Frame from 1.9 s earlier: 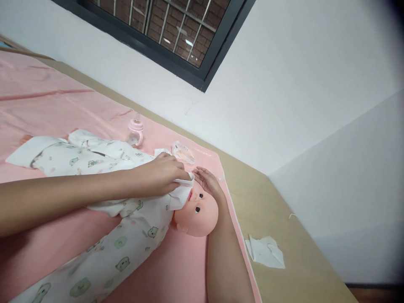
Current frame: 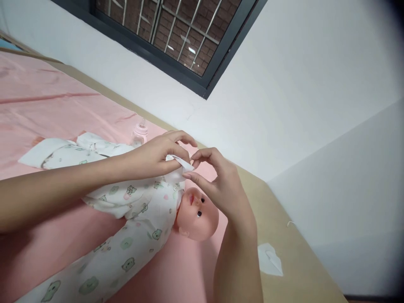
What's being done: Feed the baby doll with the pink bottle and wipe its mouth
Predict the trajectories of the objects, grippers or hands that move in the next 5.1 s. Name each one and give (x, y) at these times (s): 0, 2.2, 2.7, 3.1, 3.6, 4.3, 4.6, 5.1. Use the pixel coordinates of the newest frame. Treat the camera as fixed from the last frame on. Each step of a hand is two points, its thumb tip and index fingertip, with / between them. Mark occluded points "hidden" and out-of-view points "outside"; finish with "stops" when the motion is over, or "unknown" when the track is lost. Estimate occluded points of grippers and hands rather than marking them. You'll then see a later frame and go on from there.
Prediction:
white wiping tissue: (182, 163) (186, 154) (186, 154) (186, 154) (186, 154) hidden hidden hidden
pink baby bottle: (140, 133) (140, 133) (140, 132) (140, 133) (142, 127) (168, 150) (170, 151) (166, 149)
clear bottle cap: hidden hidden (216, 185) (218, 184) (228, 177) (205, 146) (191, 145) (187, 144)
left hand: (180, 161)/(188, 170) (142, 139)/(141, 131) (142, 140)/(139, 130) (143, 138)/(139, 130) (144, 132)/(144, 124) (161, 160)/(184, 137) (163, 160)/(183, 139) (160, 157)/(176, 152)
right hand: (186, 171)/(190, 160) (200, 157)/(202, 152) (223, 176)/(227, 174) (213, 181)/(223, 180) (227, 174)/(235, 173) (204, 147)/(209, 135) (185, 147)/(192, 135) (177, 146)/(189, 136)

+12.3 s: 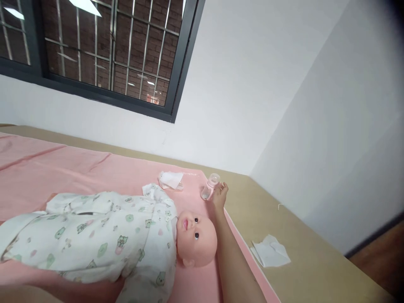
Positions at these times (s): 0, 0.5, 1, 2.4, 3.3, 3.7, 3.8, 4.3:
pink baby bottle: hidden hidden hidden (152, 185) (152, 187) (153, 188) (152, 187) (130, 164)
clear bottle cap: (213, 181) (214, 179) (212, 174) (167, 175) (167, 179) (168, 179) (172, 176) (212, 178)
right hand: (220, 183)/(223, 181) (210, 177)/(219, 173) (206, 172)/(212, 165) (151, 180)/(160, 165) (155, 188)/(161, 169) (158, 189)/(163, 169) (163, 183)/(170, 166) (207, 179)/(212, 170)

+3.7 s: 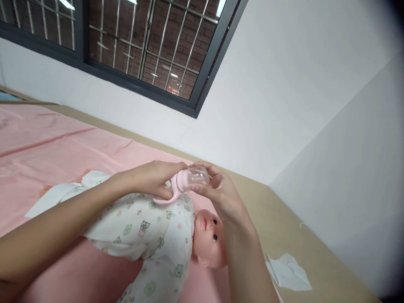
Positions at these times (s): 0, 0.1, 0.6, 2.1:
pink baby bottle: (178, 183) (177, 181) (155, 155) hidden
clear bottle cap: (199, 178) (204, 175) (233, 181) (221, 197)
left hand: (170, 193)/(184, 179) (172, 192)/(185, 176) (163, 165)/(160, 152) unknown
right hand: (190, 186)/(193, 167) (197, 181)/(201, 164) (228, 182)/(234, 173) (230, 190)/(228, 193)

